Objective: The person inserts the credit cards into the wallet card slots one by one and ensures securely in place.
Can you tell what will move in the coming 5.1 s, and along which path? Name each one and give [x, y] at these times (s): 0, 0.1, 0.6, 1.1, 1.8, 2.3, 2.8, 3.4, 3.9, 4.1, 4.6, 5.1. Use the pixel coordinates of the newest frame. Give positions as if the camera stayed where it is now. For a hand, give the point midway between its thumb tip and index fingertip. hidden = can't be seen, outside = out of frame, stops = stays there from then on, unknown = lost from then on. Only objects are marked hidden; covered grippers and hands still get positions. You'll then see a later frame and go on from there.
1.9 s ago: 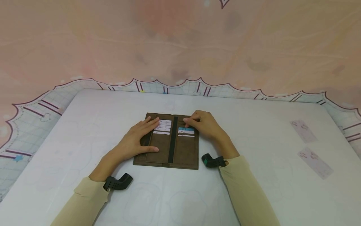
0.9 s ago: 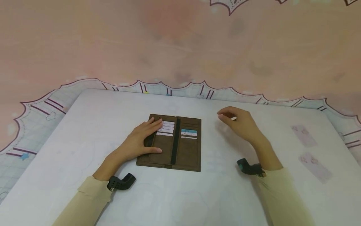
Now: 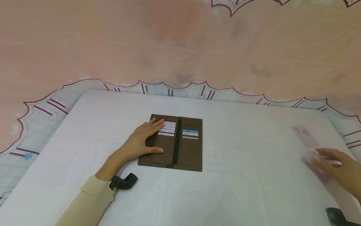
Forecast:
pale pink patterned card: [316, 166] [316, 166] [314, 164] [313, 165] [313, 164] [316, 164] [299, 145] [269, 133] [249, 124] [238, 121] [221, 114] [208, 111]
right hand: [308, 153] [310, 155] [304, 156] [302, 155] [305, 154] [310, 151] [295, 133] [269, 119] [251, 111] [240, 110] [222, 105] [212, 103]

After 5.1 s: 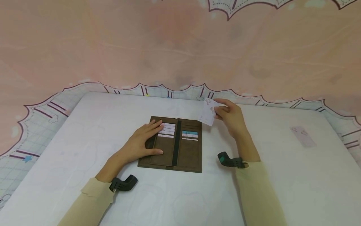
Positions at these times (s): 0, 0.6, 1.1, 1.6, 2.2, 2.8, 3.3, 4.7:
pale pink patterned card: [207, 112] [198, 117] [195, 119] [195, 119] [193, 121] [191, 121] stops
right hand: [211, 104] [202, 109] [199, 112] [198, 113] [196, 114] [193, 114] [192, 115] [189, 118]

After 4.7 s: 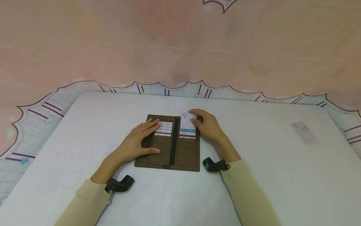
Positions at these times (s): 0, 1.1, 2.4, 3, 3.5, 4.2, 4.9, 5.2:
right hand: [187, 116] [187, 118] [187, 119] [187, 119] [186, 120] [186, 122] stops

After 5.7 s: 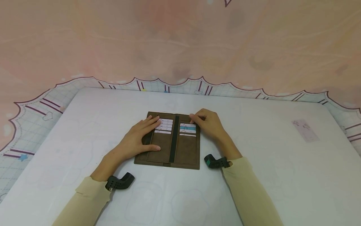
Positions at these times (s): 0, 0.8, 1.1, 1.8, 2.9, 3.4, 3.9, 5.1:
right hand: [187, 120] [190, 120] [190, 120] [191, 114] [289, 113] [313, 121] [316, 129] [305, 127]

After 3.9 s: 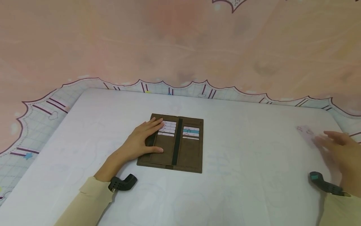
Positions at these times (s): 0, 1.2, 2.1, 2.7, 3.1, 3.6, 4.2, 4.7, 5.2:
pale pink patterned card: [310, 136] [310, 135] [310, 136] [308, 139] [305, 136] [293, 121] [259, 106] [239, 106] [218, 110]
right hand: [320, 135] [309, 132] [316, 131] [311, 132] [308, 127] [295, 112] [261, 98] [239, 100] [219, 103]

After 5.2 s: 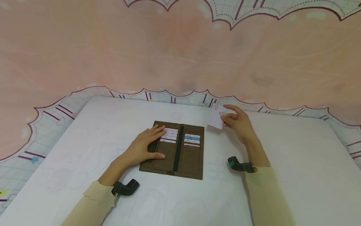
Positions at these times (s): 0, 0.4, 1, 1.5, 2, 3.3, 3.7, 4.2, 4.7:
pale pink patterned card: [218, 117] [209, 119] [201, 122] [198, 123] [196, 123] [193, 126] [193, 127] stops
right hand: [219, 110] [211, 113] [203, 116] [200, 117] [199, 118] [194, 122] [194, 125] stops

